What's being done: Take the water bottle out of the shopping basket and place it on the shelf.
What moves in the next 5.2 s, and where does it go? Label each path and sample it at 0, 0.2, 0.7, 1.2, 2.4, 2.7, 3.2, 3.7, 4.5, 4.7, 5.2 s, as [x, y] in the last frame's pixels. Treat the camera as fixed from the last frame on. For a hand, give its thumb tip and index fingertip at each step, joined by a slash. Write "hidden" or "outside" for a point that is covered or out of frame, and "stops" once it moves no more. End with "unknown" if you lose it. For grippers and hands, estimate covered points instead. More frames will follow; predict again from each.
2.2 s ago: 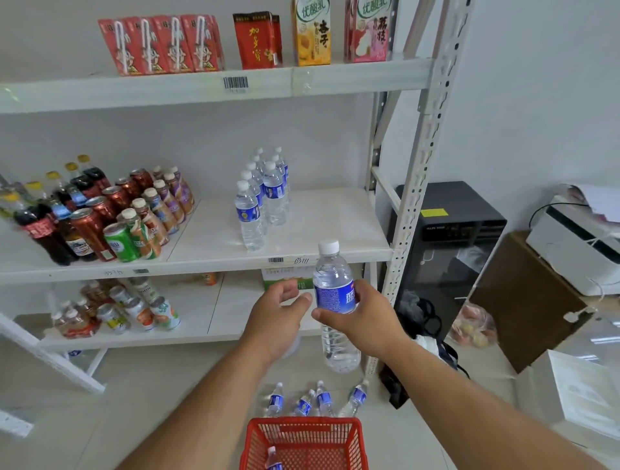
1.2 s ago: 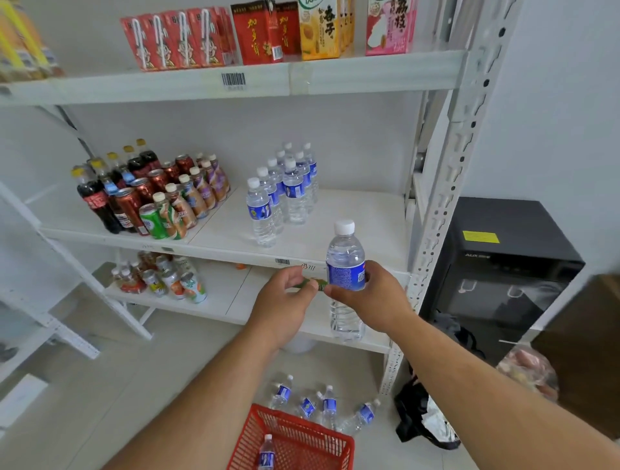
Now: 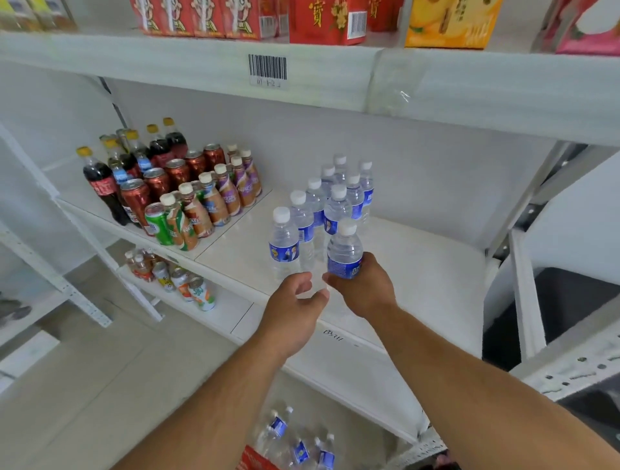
clear water bottle with blue label: [344, 266] [338, 254] [335, 255] [326, 245] [326, 238] stops
left hand: [326, 288]/[312, 270] [327, 278]/[313, 263] [324, 278]/[309, 265] [324, 274]/[310, 262] [191, 397]/[191, 375] [181, 453]/[188, 421] outside/[217, 463] outside outside outside outside
right hand: [324, 273]/[348, 263] [320, 264]/[341, 252] [323, 277]/[345, 264] [316, 265]/[336, 254] [247, 419]/[279, 405] [244, 466]/[283, 449] outside outside outside outside outside

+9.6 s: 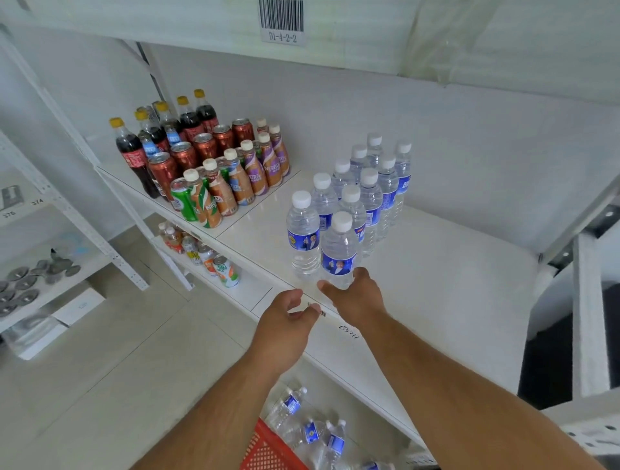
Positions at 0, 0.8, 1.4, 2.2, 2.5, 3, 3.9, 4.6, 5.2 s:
clear water bottle with blue label: [369, 466] [369, 466] [369, 466] [369, 466] [369, 466] [370, 469] [335, 458] [401, 333] [422, 236]
left hand: [317, 300]/[302, 284] [290, 323]/[279, 308] [264, 413]/[264, 396] [338, 469]/[335, 454] [351, 460]/[349, 445] [354, 457]/[352, 444] [259, 433]/[270, 385] [340, 331]/[338, 295] [398, 267]/[386, 248]
right hand: [322, 280]/[348, 270] [322, 300]/[344, 294] [335, 466]/outside outside [362, 468]/outside [361, 464]/outside [300, 454]/[330, 458] [369, 332]/[406, 323] [401, 243]/[425, 236]

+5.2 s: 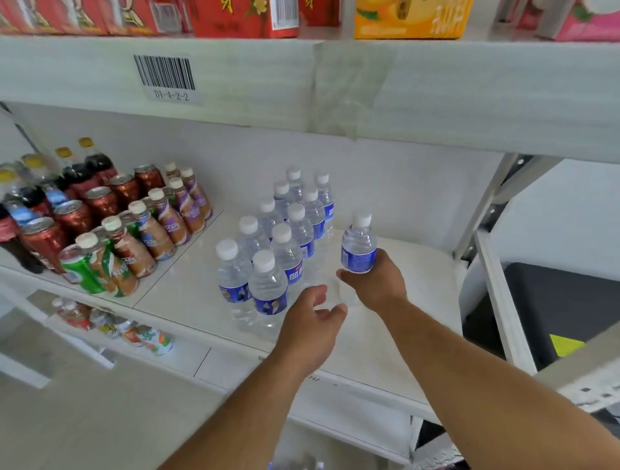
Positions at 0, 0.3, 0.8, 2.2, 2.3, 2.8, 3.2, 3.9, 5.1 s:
clear water bottle with blue label: [357, 261] [359, 262] [352, 245] [349, 212] stops
left hand: [343, 300]/[327, 282] [344, 295]/[329, 277] [352, 267]/[333, 253] [299, 415]/[281, 374] outside/[255, 429] outside outside outside outside
right hand: [340, 271]/[360, 260] [344, 281]/[363, 268] [341, 265]/[357, 256] [317, 395]/[347, 360] outside/[326, 429] outside outside outside outside

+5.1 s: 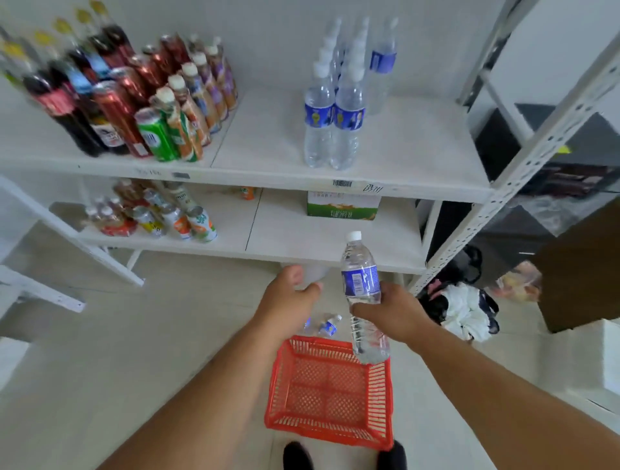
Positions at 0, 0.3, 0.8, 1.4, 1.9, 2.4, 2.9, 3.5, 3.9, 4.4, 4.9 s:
clear water bottle with blue label: [364, 297] [404, 270] [473, 217] [490, 154] [485, 133] [450, 123] [411, 100] [386, 98] [377, 94] [369, 92] [372, 91]
left hand: [319, 280]/[304, 265] [365, 260]/[344, 237] [435, 219]/[409, 191] [485, 155]/[449, 136] [506, 131]/[464, 116] [462, 119]/[427, 108] [430, 98]/[403, 93] [412, 87]/[389, 84] [406, 84]/[384, 84] [405, 92]/[383, 90] [393, 136]/[370, 131]
right hand: [354, 310]/[361, 305] [391, 284]/[400, 278] [459, 229]/[464, 217] [485, 165]/[491, 151] [487, 144]/[488, 131] [446, 132]/[453, 121] [407, 106]/[414, 99] [385, 106]/[393, 95] [376, 102]/[385, 95] [366, 102]/[378, 100] [393, 104]/[400, 104]

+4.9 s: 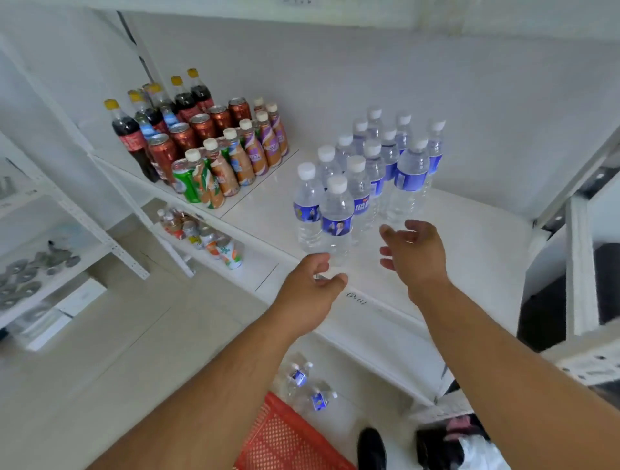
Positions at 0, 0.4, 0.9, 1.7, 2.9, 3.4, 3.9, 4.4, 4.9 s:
clear water bottle with blue label: [316, 401] [316, 401] [316, 401] [316, 401] [319, 384] [313, 372] [318, 368] [389, 302] [418, 257]
left hand: [346, 271]/[332, 252] [255, 378]/[247, 354] [269, 390]/[264, 378] [294, 375]/[293, 369] [307, 395]/[307, 373] [285, 405]/[283, 353] [276, 413]/[277, 326] [367, 343]/[349, 282] [406, 299]/[376, 251]
right hand: [384, 225]/[403, 224] [316, 392]/[337, 390] [316, 402]/[329, 414] [306, 385]/[309, 397] [309, 382]/[318, 388] [292, 381]/[318, 369] [286, 376]/[332, 358] [359, 310]/[398, 293] [394, 269]/[424, 252]

